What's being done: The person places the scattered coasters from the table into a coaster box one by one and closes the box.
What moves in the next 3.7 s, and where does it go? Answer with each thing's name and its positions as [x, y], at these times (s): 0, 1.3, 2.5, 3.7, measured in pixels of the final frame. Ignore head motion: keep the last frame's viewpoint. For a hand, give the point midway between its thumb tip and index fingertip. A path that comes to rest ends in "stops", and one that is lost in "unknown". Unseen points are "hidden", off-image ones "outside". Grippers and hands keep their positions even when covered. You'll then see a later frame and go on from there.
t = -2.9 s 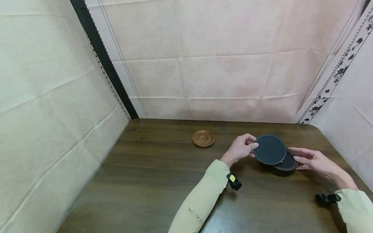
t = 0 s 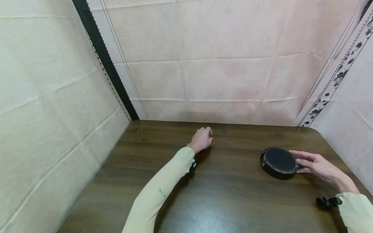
round brown wooden coaster: hidden [208, 140] [229, 138] [276, 151]
left hand: [210, 136] [199, 131] [220, 129] [261, 144]

